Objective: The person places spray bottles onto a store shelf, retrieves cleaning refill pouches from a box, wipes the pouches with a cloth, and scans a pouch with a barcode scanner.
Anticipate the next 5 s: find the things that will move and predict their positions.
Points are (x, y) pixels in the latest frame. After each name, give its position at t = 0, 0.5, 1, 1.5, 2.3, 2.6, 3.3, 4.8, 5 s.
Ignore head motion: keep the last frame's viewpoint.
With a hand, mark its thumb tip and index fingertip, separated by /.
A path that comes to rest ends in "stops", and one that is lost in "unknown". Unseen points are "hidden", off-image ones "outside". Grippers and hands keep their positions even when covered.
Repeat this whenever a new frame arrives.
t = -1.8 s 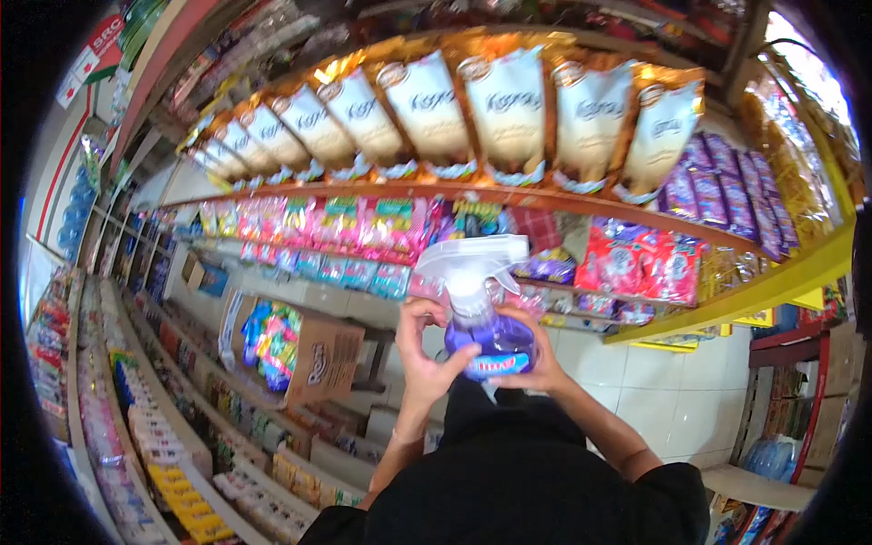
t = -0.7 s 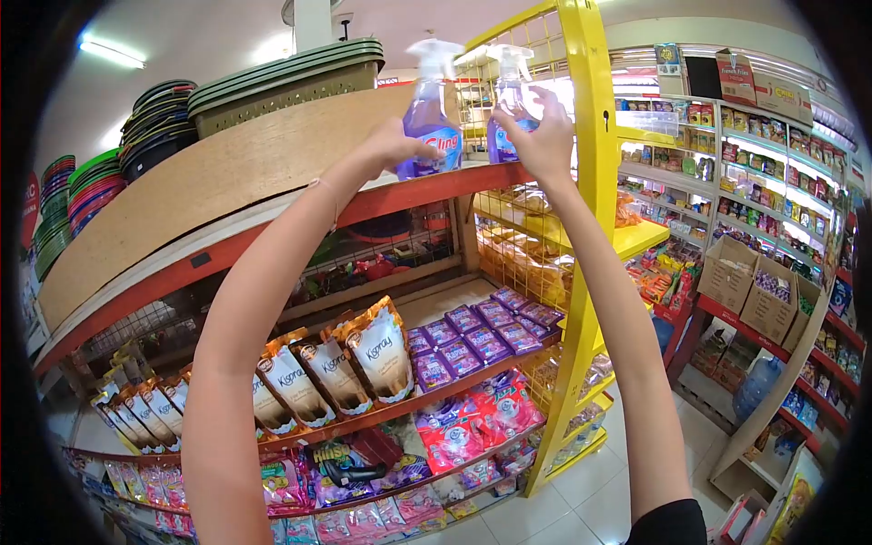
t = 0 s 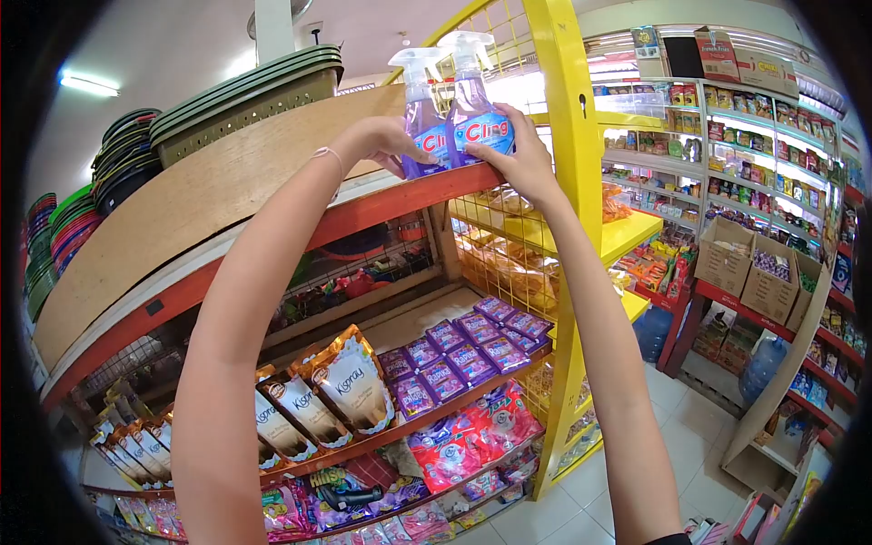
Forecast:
purple Cling spray bottle: (425, 125) (441, 115) (443, 116) (443, 116) (444, 114) (449, 116) (460, 115) (447, 125) (447, 125)
left hand: (436, 165)/(424, 147) (445, 166)/(449, 140) (444, 165)/(447, 139) (447, 166)/(443, 138) (444, 168)/(435, 142) (445, 164)/(439, 126) (460, 166)/(442, 127) (391, 295)/(355, 241) (361, 513)/(355, 511)
right hand: (468, 150)/(502, 106) (468, 149)/(496, 107) (474, 149)/(494, 111) (480, 145)/(497, 107) (476, 148)/(500, 107) (483, 143)/(502, 106) (489, 145)/(518, 106) (476, 187)/(516, 135) (391, 447)/(393, 429)

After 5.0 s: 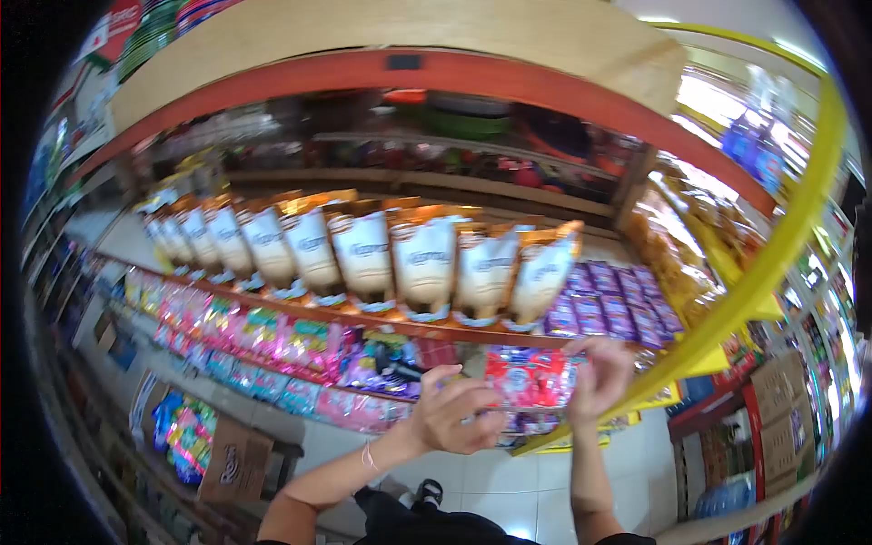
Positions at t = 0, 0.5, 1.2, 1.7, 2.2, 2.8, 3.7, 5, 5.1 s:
pink and green Rinso detergent bag: (191, 436) (191, 436) (202, 447) (209, 453) (186, 433) (207, 423) (257, 428) (239, 422) (240, 423)
left hand: (499, 420)/(503, 419) (290, 468)/(285, 463) (195, 449)/(192, 456) (198, 448)/(197, 454) (170, 448)/(166, 445) (158, 416)/(153, 414) (151, 422)/(150, 420) (181, 434)/(169, 433) (181, 437)/(174, 439)
right hand: (577, 365)/(595, 350) (280, 450)/(276, 446) (187, 428)/(185, 422) (182, 423)/(184, 415) (205, 442)/(204, 417) (190, 448)/(187, 421) (238, 439)/(234, 439) (211, 424)/(215, 426) (212, 424)/(215, 428)

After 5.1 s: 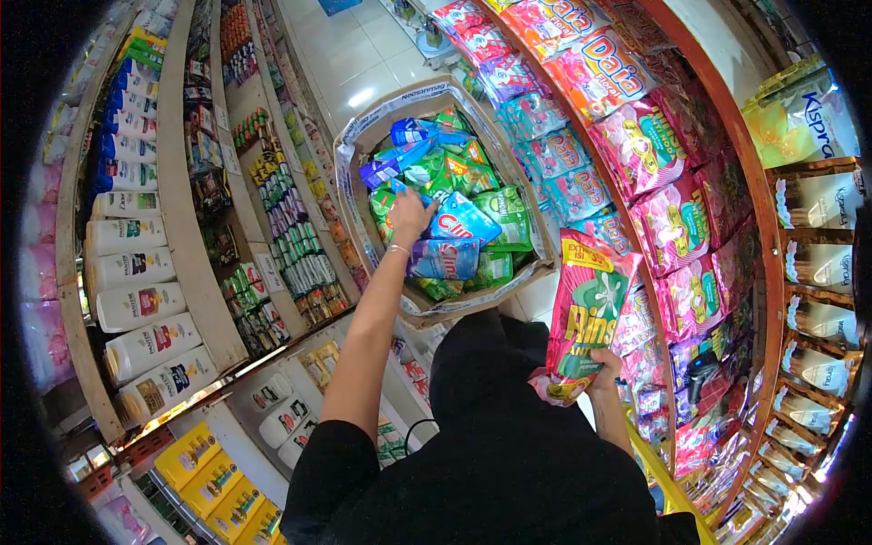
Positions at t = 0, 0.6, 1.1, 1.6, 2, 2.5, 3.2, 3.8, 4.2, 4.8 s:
pink and green Rinso detergent bag: (587, 320) (585, 316) (594, 323) (597, 324) (587, 316) (591, 330) (415, 130) stops
blue Cling refill pouch: (425, 132) (425, 132) (425, 132) (425, 132) (425, 132) (428, 150) (465, 274) (637, 340) (660, 404) (652, 422)
blue and purple Cling refill pouch: (392, 163) (392, 163) (409, 151) (444, 215) (447, 240) stops
left hand: (430, 201)/(412, 193) (420, 270)/(413, 276) (407, 170)/(391, 146) (422, 240)/(426, 235) (472, 173)/(465, 156) (434, 159)/(431, 161) (412, 277)/(409, 284) (669, 354)/(672, 350) (665, 378)/(664, 383) (632, 388)/(656, 402)
right hand: (592, 353)/(573, 331) (593, 352)/(575, 323) (597, 362)/(582, 330) (601, 361)/(588, 332) (588, 356)/(576, 331) (578, 375)/(592, 332) (494, 238)/(504, 210) (630, 353)/(625, 331) (665, 423)/(659, 395) (661, 434)/(666, 414)

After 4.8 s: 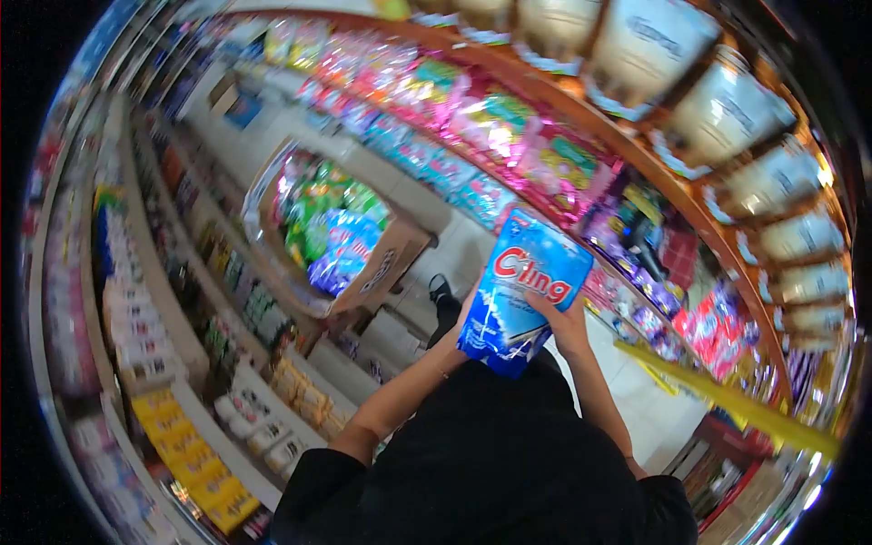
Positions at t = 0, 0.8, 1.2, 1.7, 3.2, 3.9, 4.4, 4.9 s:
blue Cling refill pouch: (525, 293) (386, 237) (376, 221) (382, 216) (375, 233) (371, 239) (380, 240) (371, 234)
blue and purple Cling refill pouch: (346, 248) (352, 250) (353, 249) (312, 227) (265, 215) stops
blue and purple Cling refill pouch: (351, 272) (351, 272) (351, 272) (351, 272) (353, 270) (330, 289) (311, 219) (334, 232)
blue and purple Cling refill pouch: (332, 226) (332, 226) (332, 226) (349, 238) (314, 224) stops
left hand: (476, 268)/(521, 271) (333, 250)/(330, 253) (355, 256)/(345, 249) (311, 234)/(303, 227) (353, 270)/(354, 258) (312, 293)/(316, 288) (308, 234)/(301, 216) (353, 251)/(340, 228)
right hand: (528, 296)/(533, 275) (395, 260)/(411, 225) (383, 244)/(403, 211) (389, 240)/(410, 208) (384, 260)/(401, 229) (380, 264)/(398, 231) (389, 265)/(407, 234) (378, 260)/(397, 227)

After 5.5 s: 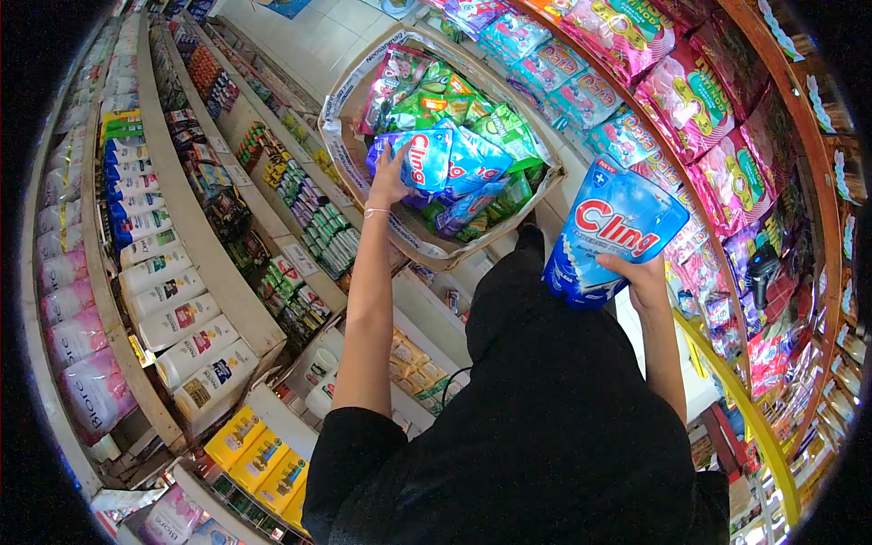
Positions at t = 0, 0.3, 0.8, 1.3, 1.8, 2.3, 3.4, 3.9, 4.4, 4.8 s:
blue Cling refill pouch: (613, 234) (609, 237) (601, 241) (545, 210) (480, 113) stops
blue and purple Cling refill pouch: (413, 159) (425, 173) (431, 177) (460, 185) (418, 250) (656, 282) (778, 396) (793, 430) (792, 438) (787, 427)
grey-green wiping cloth: hidden hidden hidden hidden hidden hidden (796, 361) (787, 340) (806, 407) (762, 443)
left hand: (415, 195)/(411, 140) (430, 201)/(414, 163) (425, 189)/(400, 148) (458, 211)/(449, 201) (415, 238)/(404, 227) (568, 217)/(561, 196) (719, 315)/(723, 313) (736, 341)/(748, 349) (753, 349)/(751, 348) (745, 331)/(749, 344)
right hand: (599, 262)/(617, 217) (598, 264)/(615, 221) (589, 271)/(605, 225) (557, 218)/(555, 200) (496, 139)/(510, 111) (613, 235)/(597, 216) (747, 352)/(736, 334) (787, 329)/(791, 330) (780, 371)/(791, 358) (734, 416)/(743, 410)

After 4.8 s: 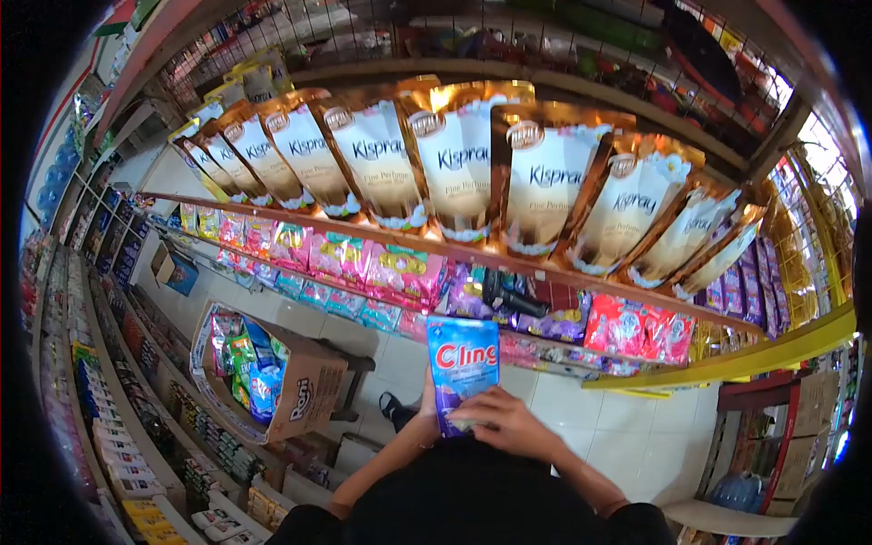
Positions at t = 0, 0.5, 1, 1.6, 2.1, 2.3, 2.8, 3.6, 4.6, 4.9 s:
blue and purple Cling refill pouch: (465, 373) (467, 383) (451, 385) (443, 396) (440, 397) (447, 399) (408, 396) (303, 380) (287, 378) (264, 372)
grey-green wiping cloth: (466, 420) (456, 434) (444, 429) (445, 442) (440, 448) (451, 351) (417, 347) (267, 380) (213, 345) (207, 381)
left hand: (433, 354)/(479, 357) (431, 362)/(478, 359) (429, 372)/(462, 372) (427, 378)/(458, 380) (424, 376)/(458, 376) (421, 381)/(457, 380) (395, 378)/(429, 371) (283, 369)/(312, 352) (260, 360)/(287, 347) (243, 355)/(275, 340)
right hand: (479, 426)/(458, 412) (471, 448)/(442, 437) (449, 440)/(428, 423) (459, 455)/(433, 444) (451, 455)/(429, 446) (456, 367)/(444, 345) (436, 359)/(427, 337) (308, 401)/(292, 389) (243, 358)/(240, 347) (248, 403)/(239, 397)

